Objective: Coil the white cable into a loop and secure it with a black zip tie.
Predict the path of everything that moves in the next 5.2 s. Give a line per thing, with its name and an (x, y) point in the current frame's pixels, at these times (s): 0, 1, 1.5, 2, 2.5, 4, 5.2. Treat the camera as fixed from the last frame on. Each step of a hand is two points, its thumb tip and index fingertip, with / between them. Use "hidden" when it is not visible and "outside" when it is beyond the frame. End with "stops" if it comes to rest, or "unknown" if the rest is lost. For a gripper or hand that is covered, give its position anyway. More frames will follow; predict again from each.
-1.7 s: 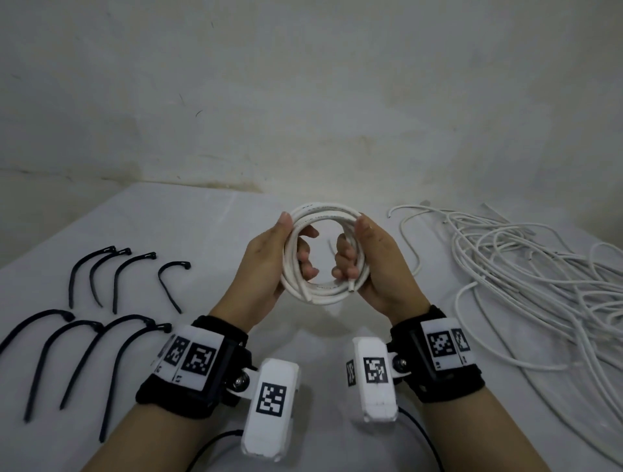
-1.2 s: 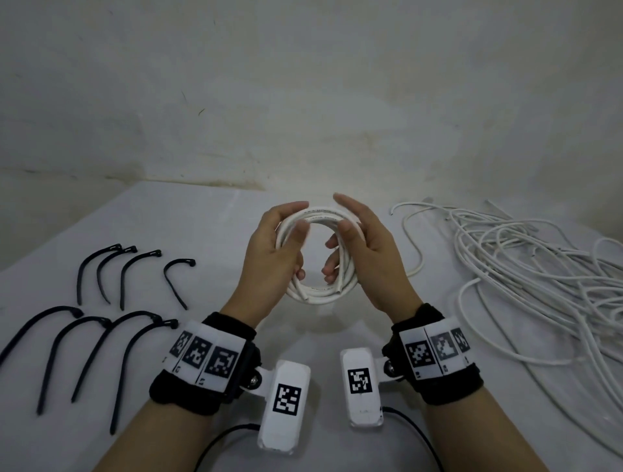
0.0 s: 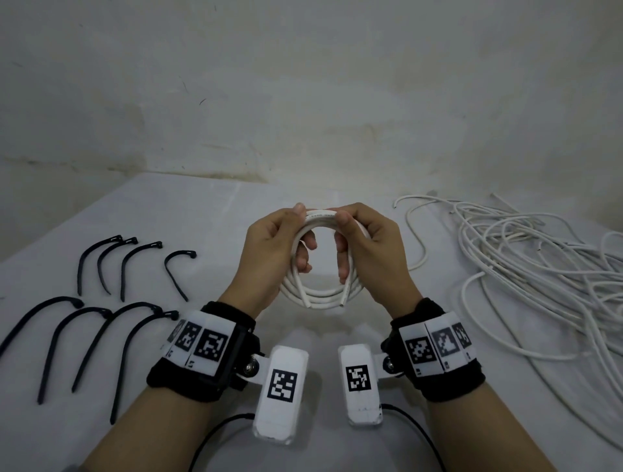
coiled white cable: (323, 259) (325, 260) (329, 260) (329, 256) (344, 242) (346, 250) (332, 258)
black zip tie: (167, 267) (167, 267) (183, 250) (195, 237) (320, 237) (338, 205) (354, 184)
left hand: (299, 204)/(320, 219) (288, 196)/(293, 221) unknown
right hand: (340, 211)/(326, 221) (347, 201)/(350, 241) (354, 202)/(351, 242) (355, 201)/(350, 241) (369, 187)/(357, 219) (357, 196)/(342, 209) (351, 198)/(346, 231)

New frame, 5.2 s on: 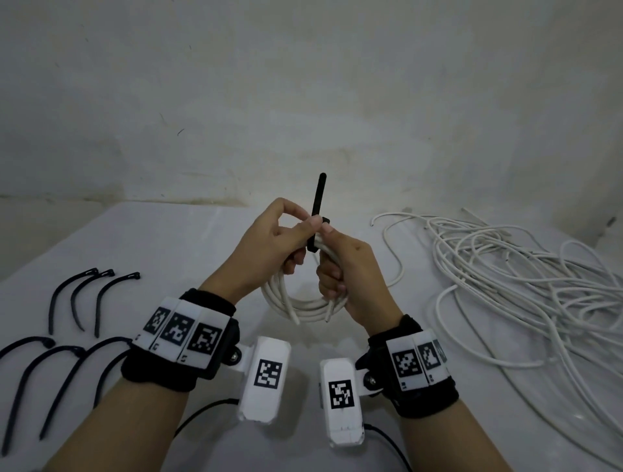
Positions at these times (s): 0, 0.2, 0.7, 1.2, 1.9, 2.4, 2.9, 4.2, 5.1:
coiled white cable: (306, 282) (302, 285) (308, 292) (313, 299) (304, 313) (299, 313) (301, 312) (297, 313) (310, 315)
black zip tie: (315, 216) (314, 218) (301, 247) (300, 248) (317, 258) (308, 265) (303, 274) (303, 280) (320, 263)
left hand: (321, 214)/(311, 220) (322, 213)/(310, 226) (309, 227)/(304, 234) (302, 224)/(327, 256) (312, 259)/(327, 276) (306, 257)/(320, 271) (316, 260)/(322, 272) (312, 260)/(308, 275) (317, 261)/(307, 279)
right hand: (321, 224)/(318, 256) (316, 225)/(301, 255) (324, 244)/(299, 237) (327, 244)/(316, 239) (336, 239)/(335, 231) (324, 247)/(319, 242) (317, 254)/(313, 238) (308, 245)/(305, 256) (320, 243)/(325, 252)

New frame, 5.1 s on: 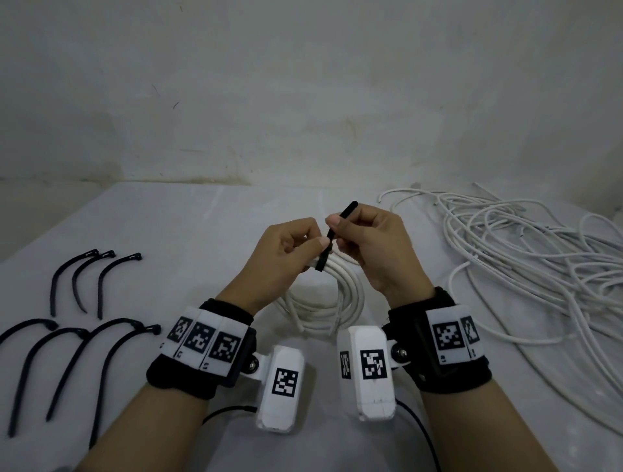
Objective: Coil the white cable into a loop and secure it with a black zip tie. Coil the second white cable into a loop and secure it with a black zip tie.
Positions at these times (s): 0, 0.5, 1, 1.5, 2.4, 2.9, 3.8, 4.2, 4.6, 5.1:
coiled white cable: (319, 294) (321, 281) (317, 252) (304, 246) (164, 200) (153, 199) (150, 188) stops
black zip tie: (329, 239) (323, 223) (313, 206) (320, 196) (162, 168) (152, 172) (142, 169) stops
left hand: (325, 237)/(315, 257) (322, 217)/(327, 242) (301, 222)/(324, 208) (296, 217)/(295, 189) (150, 191)/(152, 201) (152, 189)/(137, 191) (176, 204)/(147, 193) (174, 152)/(172, 148) (321, 179)/(323, 182) (466, 271)/(458, 270)
right hand: (328, 218)/(334, 227) (324, 215)/(317, 211) (319, 215)/(328, 202) (325, 213)/(317, 204) (285, 237)/(281, 234) (277, 242)/(272, 234) (276, 241)/(268, 236) (279, 234)/(272, 235) (371, 232)/(366, 235) (473, 318)/(469, 305)

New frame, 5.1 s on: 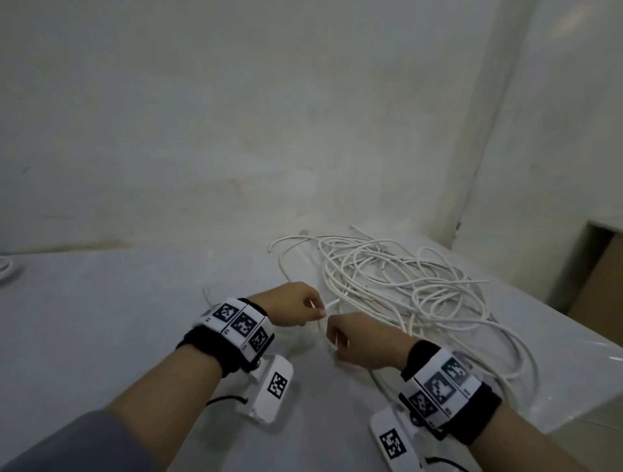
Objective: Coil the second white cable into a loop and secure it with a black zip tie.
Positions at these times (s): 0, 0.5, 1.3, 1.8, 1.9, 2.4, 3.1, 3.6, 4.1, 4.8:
long white cable: hidden hidden (369, 265) (353, 234) (353, 226) (313, 209) (272, 163) (217, 191) (218, 294) (198, 299)
left hand: (325, 311)/(323, 311) (310, 319)/(310, 306) (316, 286)/(313, 255) (307, 233)/(301, 249) (284, 219)/(271, 237) (222, 215)/(211, 232) (166, 234)/(162, 260) (161, 234)/(164, 249) (213, 258)/(215, 284) (151, 265)/(177, 299)
right hand: (334, 353)/(330, 342) (375, 298)/(385, 295) (367, 260)/(373, 268) (391, 249)/(395, 258) (416, 251)/(420, 261) (400, 246)/(393, 249) (372, 145)/(356, 162) (330, 257)/(323, 262) (233, 272)/(228, 290) (204, 247)/(219, 277)

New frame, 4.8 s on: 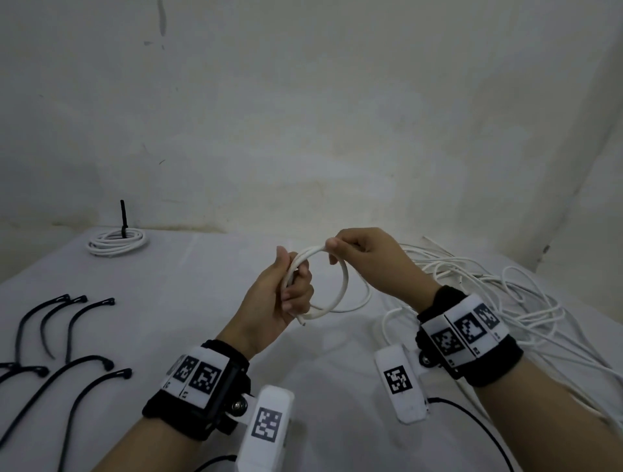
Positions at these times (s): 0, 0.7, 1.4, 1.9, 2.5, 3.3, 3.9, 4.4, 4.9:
long white cable: (317, 280) (287, 232) (281, 282) (295, 291) (292, 287) (290, 287) (279, 262) (251, 248) (261, 267)
left hand: (283, 246)/(304, 276) (228, 246)/(231, 266) (232, 248)/(240, 268) (272, 259)/(281, 284) (243, 250)/(264, 279) (261, 259)/(259, 277) (233, 250)/(231, 268) (196, 241)/(194, 259) (218, 247)/(218, 264)
right hand: (325, 236)/(333, 264) (379, 267)/(369, 259) (351, 314)/(313, 341) (294, 253)/(290, 253) (289, 263)/(283, 246) (300, 254)/(302, 261) (353, 263)/(356, 262) (348, 269)/(344, 269) (308, 322)/(278, 320)

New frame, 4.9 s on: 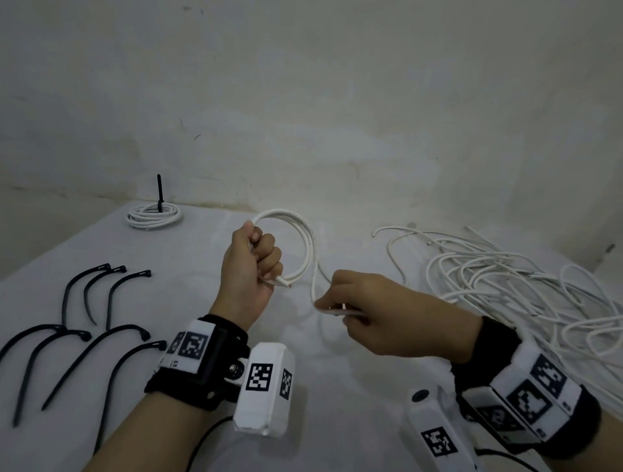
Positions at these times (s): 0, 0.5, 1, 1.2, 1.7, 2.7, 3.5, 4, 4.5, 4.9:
long white cable: (297, 248) (323, 266) (340, 298) (339, 289) (338, 283) (332, 278) (322, 258) (362, 260) (347, 271) (331, 277)
left hand: (253, 225)/(253, 243) (293, 238)/(298, 261) (326, 259)/(320, 281) (315, 251)/(311, 274) (320, 246)/(302, 266) (311, 240)/(318, 236) (327, 300)/(336, 299) (323, 289)/(327, 266) (305, 242)/(326, 255) (314, 248)/(322, 258)
right hand: (345, 310)/(314, 306) (320, 304)/(321, 297) (328, 263)/(337, 260) (347, 240)/(345, 241) (345, 236)/(340, 237) (347, 237)/(329, 254) (370, 207)/(365, 243) (422, 227)/(407, 259) (390, 239)/(385, 270) (365, 243)/(361, 276)

